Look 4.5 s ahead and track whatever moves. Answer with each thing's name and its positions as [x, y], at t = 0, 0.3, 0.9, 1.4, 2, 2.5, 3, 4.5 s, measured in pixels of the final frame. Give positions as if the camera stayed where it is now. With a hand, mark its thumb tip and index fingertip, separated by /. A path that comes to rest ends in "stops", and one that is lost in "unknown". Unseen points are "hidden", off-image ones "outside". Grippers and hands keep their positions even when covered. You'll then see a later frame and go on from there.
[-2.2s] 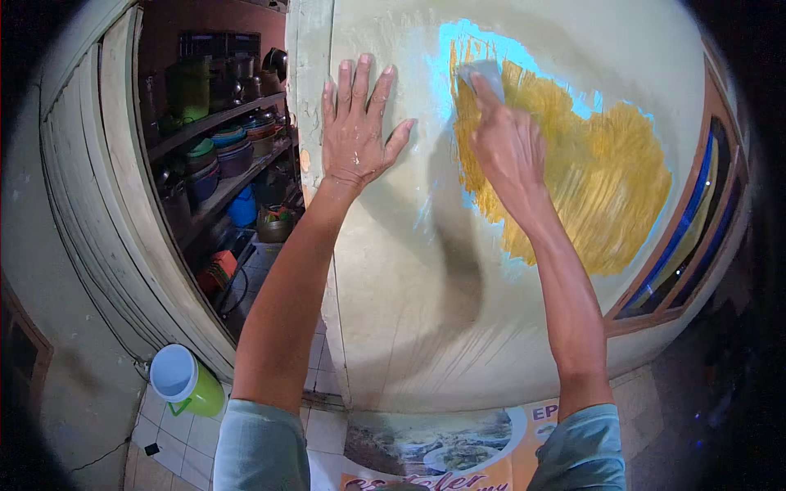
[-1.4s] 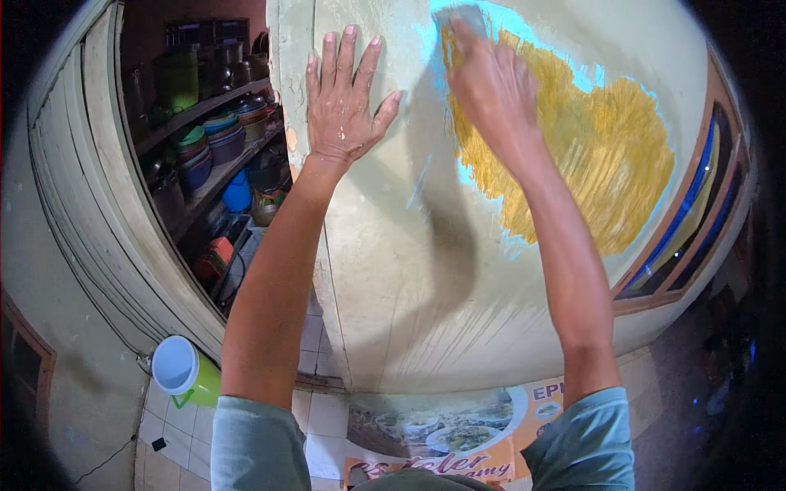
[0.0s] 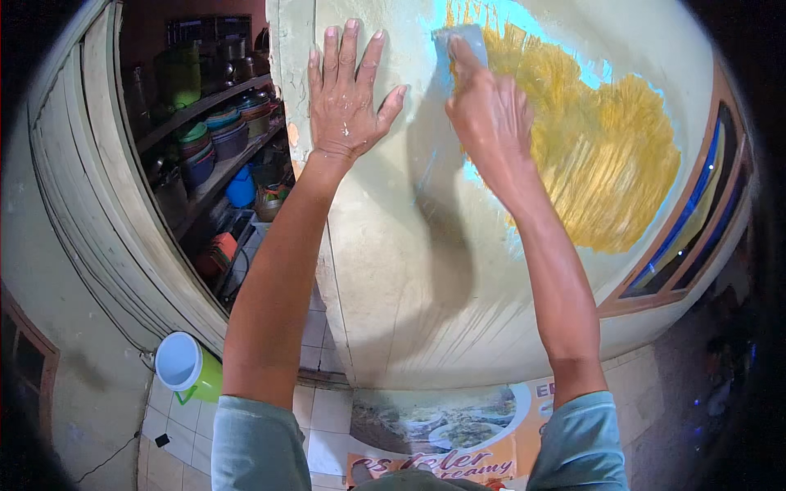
metal paint scraper: [463, 49] [478, 126] [471, 118] [481, 174] [470, 136] [469, 109] [472, 82] [468, 2]
right hand: [465, 105]/[460, 56] [475, 166]/[470, 119] [468, 162]/[466, 111] [470, 212]/[474, 162] [463, 171]/[460, 126] [461, 147]/[459, 100] [463, 119]/[462, 69] [467, 44]/[463, 7]

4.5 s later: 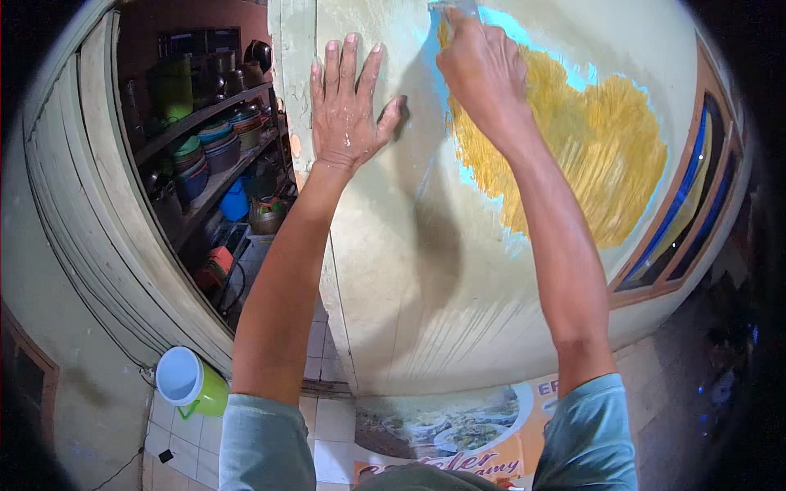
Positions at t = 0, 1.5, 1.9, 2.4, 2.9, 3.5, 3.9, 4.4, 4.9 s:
metal paint scraper: [457, 15] [463, 50] [466, 58] [470, 69] [460, 82] [464, 82] [467, 103] [477, 128] [472, 137]
right hand: [456, 56]/[452, 19] [465, 73]/[457, 39] [471, 92]/[462, 52] [479, 104]/[467, 63] [471, 114]/[460, 74] [471, 118]/[460, 77] [474, 139]/[464, 93] [486, 165]/[474, 120] [476, 174]/[463, 130]

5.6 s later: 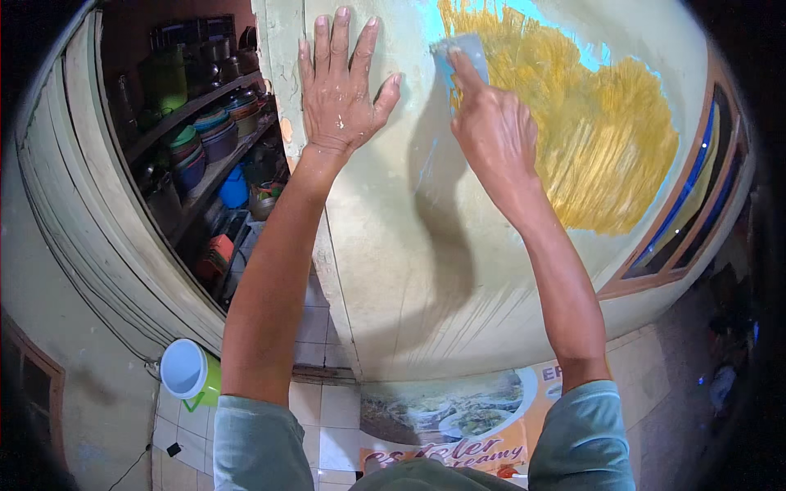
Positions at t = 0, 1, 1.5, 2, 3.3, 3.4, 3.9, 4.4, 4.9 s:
metal paint scraper: [461, 60] [471, 167] [467, 143] [479, 189] [477, 193] [486, 222] [484, 208] [480, 204] [471, 183]
right hand: [473, 119]/[462, 67] [478, 221]/[473, 171] [469, 192]/[466, 146] [471, 226]/[477, 188] [477, 223]/[478, 190] [481, 241]/[483, 211] [475, 224]/[479, 195] [471, 227]/[474, 191] [465, 209]/[466, 173]

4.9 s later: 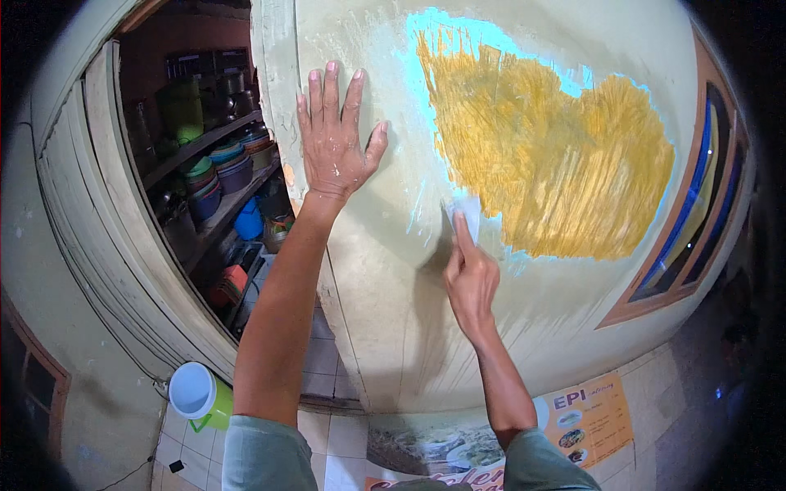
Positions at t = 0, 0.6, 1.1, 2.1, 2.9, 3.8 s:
metal paint scraper: [463, 218] [452, 131] [452, 136] [471, 160] [472, 152] [467, 135]
right hand: [458, 243]/[457, 209] [453, 180]/[450, 137] [457, 183]/[452, 138] [469, 195]/[463, 155] [471, 186]/[463, 145] [466, 167]/[458, 124]

